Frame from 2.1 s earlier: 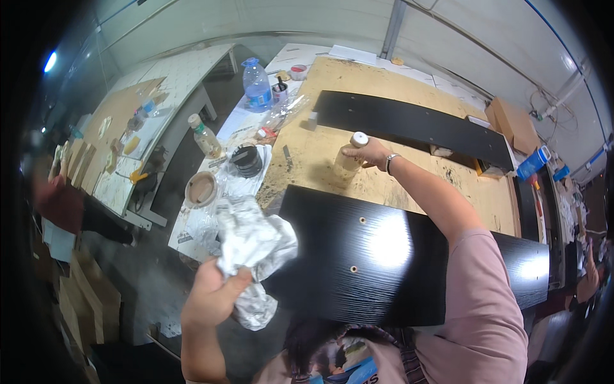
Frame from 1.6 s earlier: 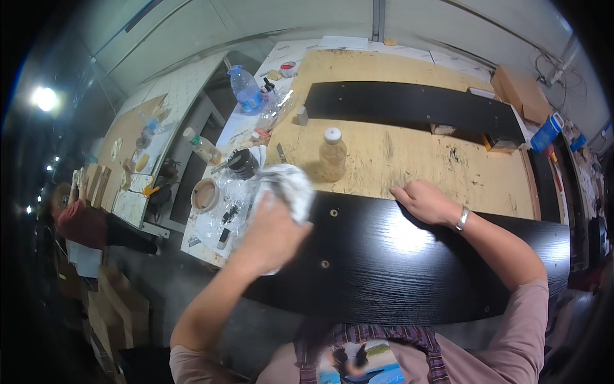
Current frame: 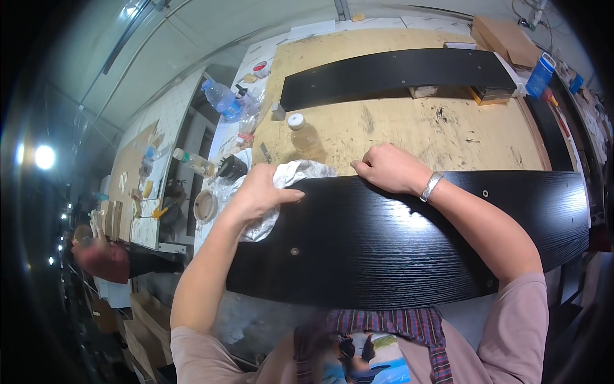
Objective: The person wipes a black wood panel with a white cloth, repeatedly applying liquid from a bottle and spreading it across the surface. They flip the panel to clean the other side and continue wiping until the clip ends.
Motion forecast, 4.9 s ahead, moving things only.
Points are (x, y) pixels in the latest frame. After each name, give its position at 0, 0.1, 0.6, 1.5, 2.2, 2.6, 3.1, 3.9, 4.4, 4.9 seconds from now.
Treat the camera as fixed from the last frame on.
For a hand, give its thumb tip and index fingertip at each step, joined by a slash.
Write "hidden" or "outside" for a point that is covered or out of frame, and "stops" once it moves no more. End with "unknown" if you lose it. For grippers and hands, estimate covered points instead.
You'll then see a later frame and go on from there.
white cloth: (286, 187) (284, 187) (283, 188) (268, 194) (277, 184) (325, 208) (309, 209) (276, 291) (253, 279) (261, 237)
left hand: (297, 194)/(296, 183) (296, 196)/(296, 186) (296, 198)/(295, 187) (286, 220)/(294, 214) (280, 212)/(289, 205) (343, 260)/(367, 234) (351, 251)/(362, 234) (309, 316)/(302, 308) (257, 244)/(248, 248) (283, 203)/(272, 181)

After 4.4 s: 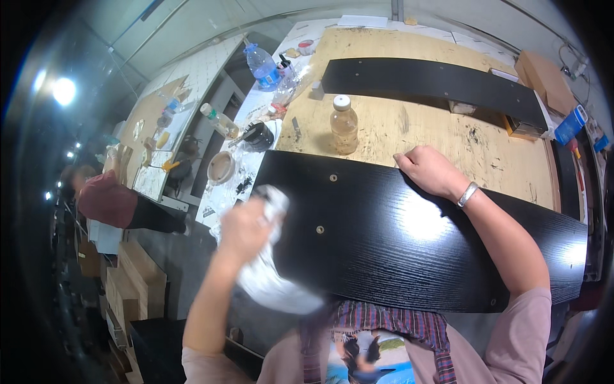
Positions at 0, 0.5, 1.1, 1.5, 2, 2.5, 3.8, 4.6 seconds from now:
white cloth: (263, 252) (281, 209) (238, 230) (248, 224) (250, 220) (252, 272) (285, 266) (385, 266)
black wood panel: (422, 238) (427, 239) (423, 238) (426, 240) (425, 237) (417, 234) (437, 233) (455, 229)
left hand: (276, 215)/(265, 218) (313, 180)/(304, 156) (238, 162)/(241, 160) (266, 184)/(265, 163) (256, 206)/(253, 187) (250, 280)/(252, 269) (311, 297)/(319, 286) (394, 322)/(432, 297)
right hand: (398, 156)/(412, 175) (398, 157)/(412, 174) (394, 158)/(410, 175) (399, 158)/(416, 176) (398, 157)/(413, 174) (400, 154)/(422, 170) (431, 159)/(436, 159) (557, 298)/(567, 291)

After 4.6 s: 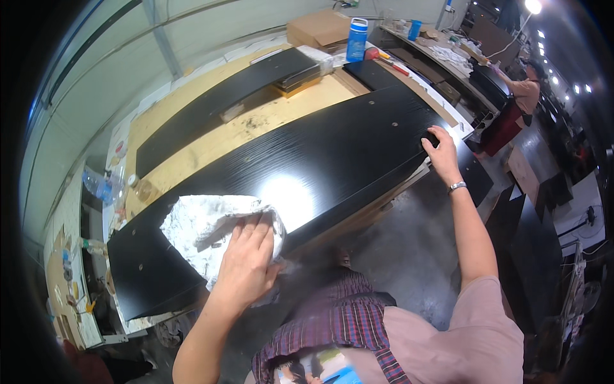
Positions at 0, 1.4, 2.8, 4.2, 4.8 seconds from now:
white cloth: (219, 230) (354, 155) (253, 242) (165, 197) (192, 217)
black wood panel: (288, 182) (300, 169) (290, 179) (261, 209) (256, 217)
left hand: (276, 269)/(272, 224) (381, 189)/(396, 166) (213, 195)/(212, 178) (194, 210)/(197, 197) (235, 250)/(231, 243)
right hand: (423, 142)/(429, 129) (419, 169)/(406, 159) (427, 174)/(414, 159) (394, 135)/(397, 121) (396, 130)/(397, 119)

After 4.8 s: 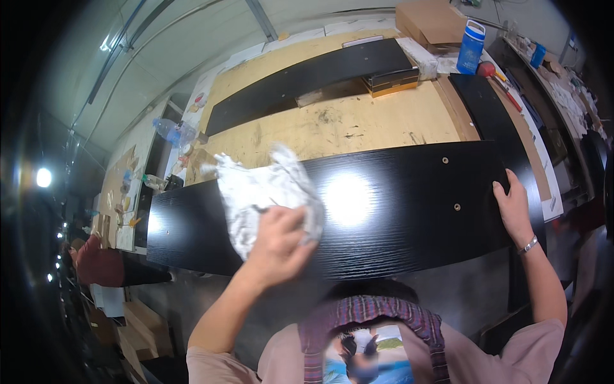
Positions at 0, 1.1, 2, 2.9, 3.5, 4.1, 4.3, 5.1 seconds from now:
white cloth: (267, 200) (167, 237) (433, 143) (476, 145) (215, 263) (368, 191) (325, 190) (222, 225)
black wood panel: (331, 213) (331, 213) (408, 196) (382, 190) (348, 187) (315, 198) stops
black and gray sponge applicator: hidden hidden hidden hidden hidden (192, 242) (192, 242) (181, 211)
left hand: (299, 245)/(297, 237) (203, 234)/(200, 243) (454, 200)/(449, 190) (494, 193)/(488, 172) (242, 254)/(242, 255) (281, 241)/(275, 216) (180, 262)/(178, 256) (186, 229)/(180, 218)
right hand: (496, 182)/(501, 169) (506, 176)/(513, 165) (511, 158)/(507, 166) (511, 159)/(507, 158) (503, 124)/(498, 107) (357, 153)/(339, 149) (312, 154)/(288, 148) (225, 248)/(205, 217)

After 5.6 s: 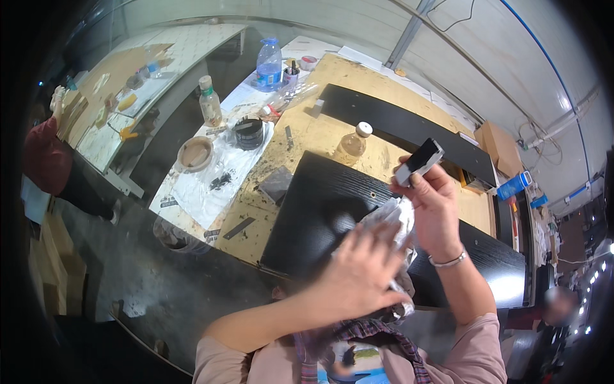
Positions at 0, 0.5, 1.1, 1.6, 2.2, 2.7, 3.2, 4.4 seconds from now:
white cloth: (386, 240) (176, 291) (173, 301) (192, 289) (201, 279) (204, 262) (200, 238) (311, 195)
black and gray sponge applicator: (418, 162) (295, 217) (278, 201) (298, 161) (323, 143) (407, 187) (441, 207) (479, 233)
left hand: (401, 285)/(403, 237) (126, 321)/(118, 298) (139, 316)/(140, 301) (158, 294)/(163, 285) (170, 280)/(177, 273) (175, 255)/(184, 249) (164, 223)/(177, 212) (330, 237)/(328, 227)
right hand: (410, 177)/(399, 161) (318, 231)/(302, 206) (299, 214)/(286, 195) (309, 168)/(304, 160) (321, 149)/(329, 150) (399, 188)/(407, 189) (442, 213)/(447, 219) (485, 228)/(475, 229)

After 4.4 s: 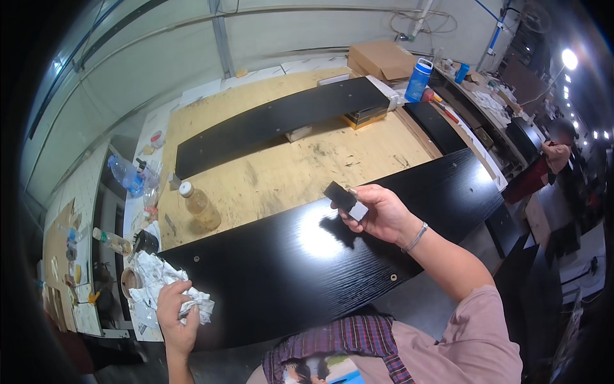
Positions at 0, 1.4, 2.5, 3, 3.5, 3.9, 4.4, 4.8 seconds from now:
white cloth: (163, 291) (161, 306) (187, 300) stops
black and gray sponge applicator: (345, 201) (187, 245) (139, 240) (139, 237) (145, 233) (140, 232) (143, 233) (139, 226)
thin metal blade: hidden hidden (149, 240) (146, 243) (136, 241) (140, 242) (142, 234) (150, 239)
left hand: (196, 309)/(190, 303) (146, 303)/(147, 299) (147, 245)/(144, 246) (141, 244)/(141, 243) (133, 253)/(134, 252) (140, 251)/(141, 248) (144, 247)/(146, 246) (149, 248)/(148, 246)
right hand: (351, 189)/(338, 200) (185, 248)/(194, 245) (134, 235)/(140, 240) (135, 232)/(140, 239) (140, 226)/(143, 234) (137, 224)/(141, 234) (140, 226)/(143, 232) (135, 218)/(139, 228)

